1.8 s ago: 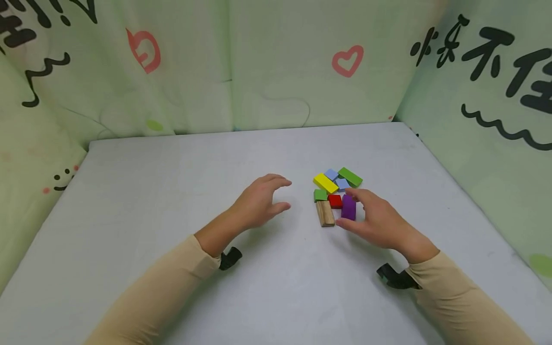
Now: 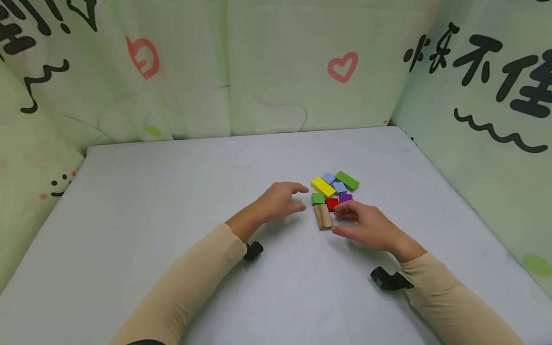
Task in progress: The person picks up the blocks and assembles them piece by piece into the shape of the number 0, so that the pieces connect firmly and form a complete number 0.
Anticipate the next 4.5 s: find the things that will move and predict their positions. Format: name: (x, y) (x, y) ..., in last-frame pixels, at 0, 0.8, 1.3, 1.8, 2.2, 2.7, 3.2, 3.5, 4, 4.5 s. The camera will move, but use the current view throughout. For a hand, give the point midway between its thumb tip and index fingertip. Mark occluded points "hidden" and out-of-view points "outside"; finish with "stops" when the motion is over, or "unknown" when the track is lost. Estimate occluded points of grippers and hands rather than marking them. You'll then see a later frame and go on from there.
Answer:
right hand: (339, 219) (338, 214) (334, 214) (331, 213) (329, 212) (329, 212) (331, 213) (332, 214) stops

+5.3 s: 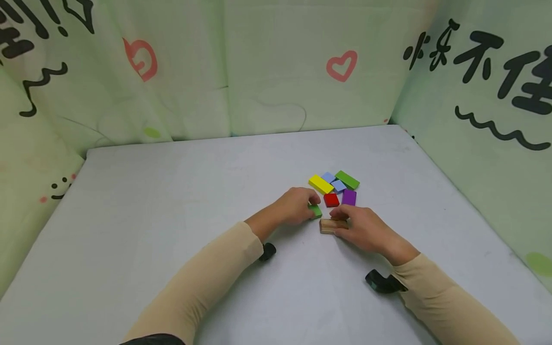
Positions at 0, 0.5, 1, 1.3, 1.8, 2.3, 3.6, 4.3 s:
natural wood rectangular block: (333, 226) (334, 229) (335, 232) (335, 233) (336, 236) stops
small green square block: (315, 212) (316, 216) (317, 219) (316, 221) (318, 223) (319, 224) stops
left hand: (323, 208) (324, 213) (325, 217) (325, 219) (327, 222) (328, 223) stops
right hand: (338, 223) (339, 225) (340, 228) (340, 229) stops

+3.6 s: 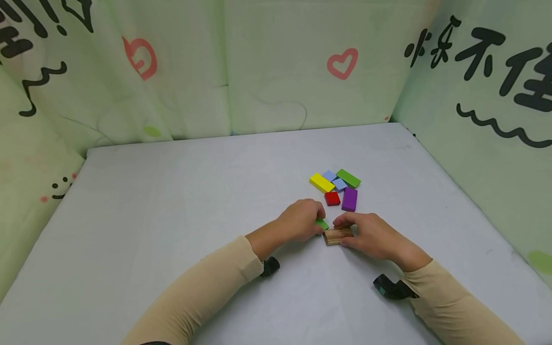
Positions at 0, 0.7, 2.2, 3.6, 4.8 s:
right hand: (343, 232) (343, 231) (344, 221) (354, 206) (340, 194)

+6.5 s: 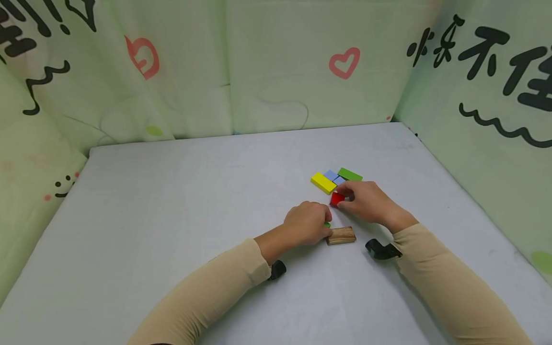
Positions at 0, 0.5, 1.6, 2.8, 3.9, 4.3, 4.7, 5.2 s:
red square block: (337, 200) (344, 205) (352, 216) (353, 220) stops
right hand: (344, 198) (351, 203) (359, 213) stops

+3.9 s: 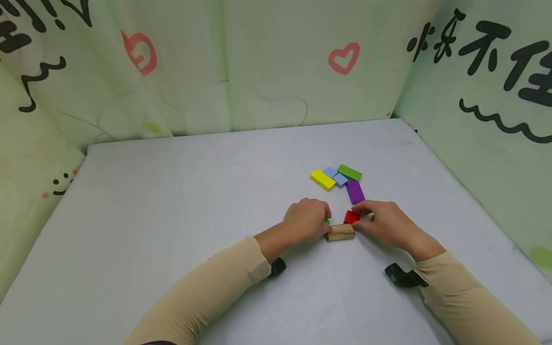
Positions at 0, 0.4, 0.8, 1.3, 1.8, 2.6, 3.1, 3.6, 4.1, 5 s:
right hand: (358, 216) (358, 216) (358, 216) (359, 213) (364, 199) (360, 189) (359, 189) (358, 189) (357, 192) (355, 193)

